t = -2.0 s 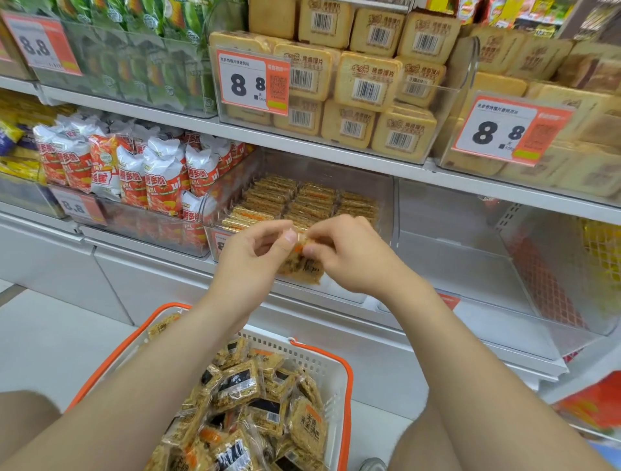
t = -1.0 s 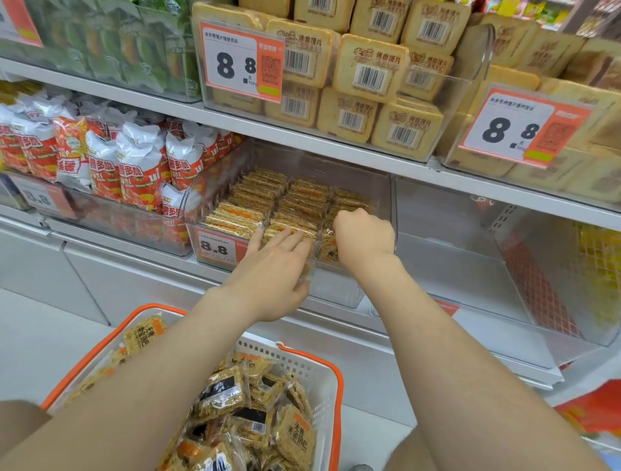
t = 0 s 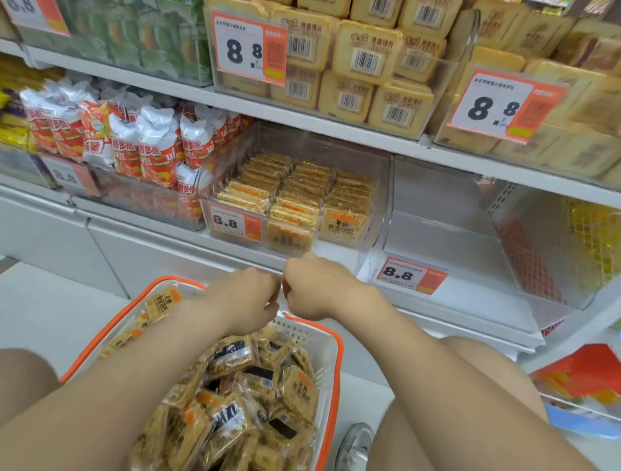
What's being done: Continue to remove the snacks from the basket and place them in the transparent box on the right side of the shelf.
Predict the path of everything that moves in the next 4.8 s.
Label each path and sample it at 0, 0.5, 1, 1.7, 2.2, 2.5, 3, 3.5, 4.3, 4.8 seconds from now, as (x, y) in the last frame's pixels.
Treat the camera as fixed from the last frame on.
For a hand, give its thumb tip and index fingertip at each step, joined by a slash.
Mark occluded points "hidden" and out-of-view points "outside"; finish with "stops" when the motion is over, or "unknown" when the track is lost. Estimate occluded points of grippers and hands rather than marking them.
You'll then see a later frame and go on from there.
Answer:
rice cracker packet with orange label: hidden hidden (251, 405) (285, 251) (288, 244) (288, 260) (294, 240) (340, 188) (327, 221) (325, 224)
left hand: (274, 301)/(270, 302) (234, 405)/(261, 386) (251, 400)/(260, 383) (262, 240)/(273, 251) (274, 225)/(276, 228) (293, 220)/(278, 232) (284, 232)/(286, 209) (287, 240)/(302, 206) (291, 241)/(304, 214) (276, 235)/(290, 218)
right hand: (301, 289)/(302, 296) (279, 322)/(283, 328) (289, 303)/(287, 303) (304, 258)/(290, 248) (312, 240)/(303, 242) (293, 250)/(284, 224) (298, 227)/(295, 206) (358, 190)/(353, 172) (357, 221)/(343, 220) (344, 223)/(326, 218)

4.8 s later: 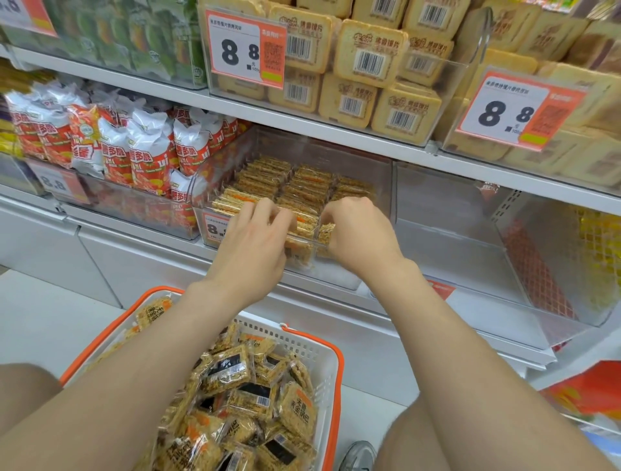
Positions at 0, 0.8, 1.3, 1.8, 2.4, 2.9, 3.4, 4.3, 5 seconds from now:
rice cracker packet with orange label: hidden hidden (207, 329) (250, 257) (307, 237) (340, 224) (333, 241) (344, 250) (344, 250)
left hand: (274, 246)/(288, 227) (171, 407)/(201, 342) (194, 309)/(214, 297) (236, 226)/(230, 219) (267, 208)/(281, 210) (299, 253)/(313, 224) (294, 241)/(298, 231) (266, 256)/(267, 250) (219, 367)/(257, 346)
right hand: (346, 232)/(327, 227) (237, 338)/(227, 339) (250, 296)/(250, 305) (261, 239)/(255, 228) (317, 216)/(310, 211) (360, 218)/(350, 213) (352, 232)/(339, 225) (313, 279)/(307, 291) (276, 319)/(281, 324)

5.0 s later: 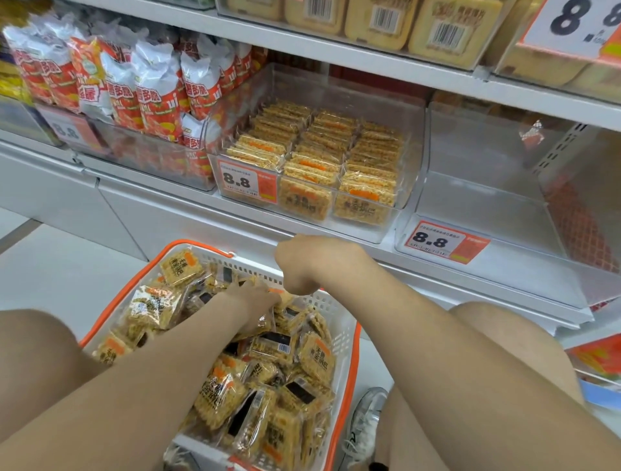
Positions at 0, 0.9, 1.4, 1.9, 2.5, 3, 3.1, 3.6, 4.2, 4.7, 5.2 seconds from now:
rice cracker packet with orange label: hidden (293, 244) (310, 195) (315, 166) (359, 175) (351, 199) (352, 199) (351, 204) (364, 207) stops
left hand: (241, 315)/(277, 298) (285, 222)/(289, 232) (281, 162)/(300, 176) (323, 187)/(322, 170) (306, 205)/(316, 183) (308, 202)/(311, 186) (309, 204)/(310, 188) (300, 206)/(315, 184) (276, 214)/(288, 205) (220, 359)/(239, 306) (253, 276)/(258, 271)
right hand: (296, 270)/(302, 275) (291, 282)/(297, 236) (320, 210)/(319, 168) (320, 175)/(339, 134) (389, 175)/(368, 158) (378, 190)/(360, 191) (373, 192)/(360, 186) (383, 196)/(370, 201) (331, 235)/(317, 247) (282, 304)/(282, 312) (280, 256)/(271, 258)

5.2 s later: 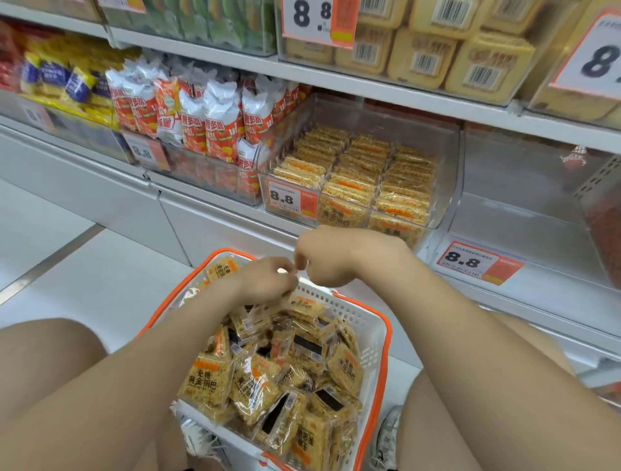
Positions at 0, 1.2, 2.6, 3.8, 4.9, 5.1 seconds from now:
clear plastic shelf bin: (361, 177) (365, 174) (357, 193) stops
rice cracker packet with orange label: (252, 317) (281, 235) (312, 163) (325, 121) stops
left hand: (293, 284)/(297, 279) (285, 198)/(295, 179) (280, 150)/(272, 130) (305, 177)/(295, 188) (270, 184)/(258, 187) (230, 248)/(223, 252)
right hand: (321, 266)/(311, 268) (343, 200)/(342, 195) (320, 161)/(322, 143) (349, 122)/(351, 120) (287, 139)/(282, 152) (244, 193)/(252, 193)

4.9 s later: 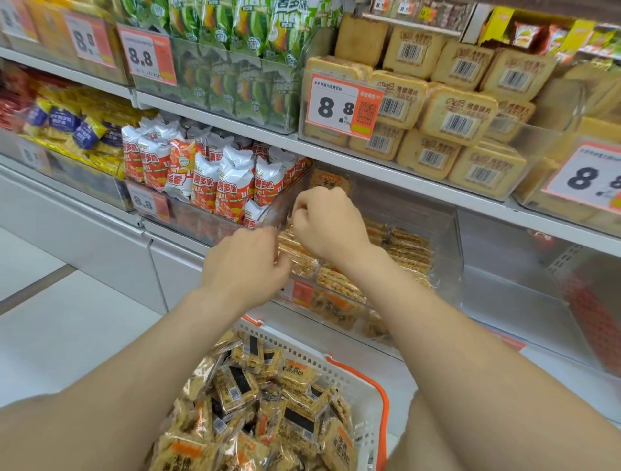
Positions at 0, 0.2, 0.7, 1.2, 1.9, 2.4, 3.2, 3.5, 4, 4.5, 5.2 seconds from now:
rice cracker packet with orange label: hidden hidden hidden (199, 392) (287, 283) (331, 220) (336, 190) (325, 192) stops
left hand: (283, 253)/(270, 254) (232, 314)/(223, 320) (181, 396)/(212, 351) (204, 372)/(213, 360) (305, 258)/(294, 250) (279, 226)/(289, 208) (308, 242)/(304, 249) (313, 245)/(301, 253) (318, 246)/(302, 253) (255, 195)/(252, 213) (226, 338)/(226, 334)
right hand: (303, 212)/(296, 222) (258, 263)/(267, 264) (236, 345)/(241, 347) (241, 321)/(246, 324) (301, 275)/(299, 267) (341, 220)/(360, 206) (354, 205)/(361, 201) (347, 210)/(352, 195) (344, 214)/(336, 190) (303, 225)/(287, 221) unknown

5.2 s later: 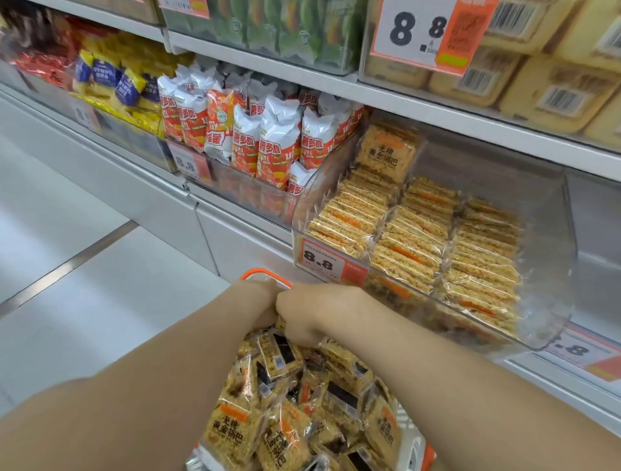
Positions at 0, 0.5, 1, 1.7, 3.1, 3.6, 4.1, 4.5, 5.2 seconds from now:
rice cracker packet with orange label: hidden hidden (282, 349) (361, 227) (383, 160) stops
rice cracker packet with orange label: (231, 429) (231, 429) (231, 429) (231, 429) (231, 429) (231, 429) (231, 429) (248, 417) (324, 284)

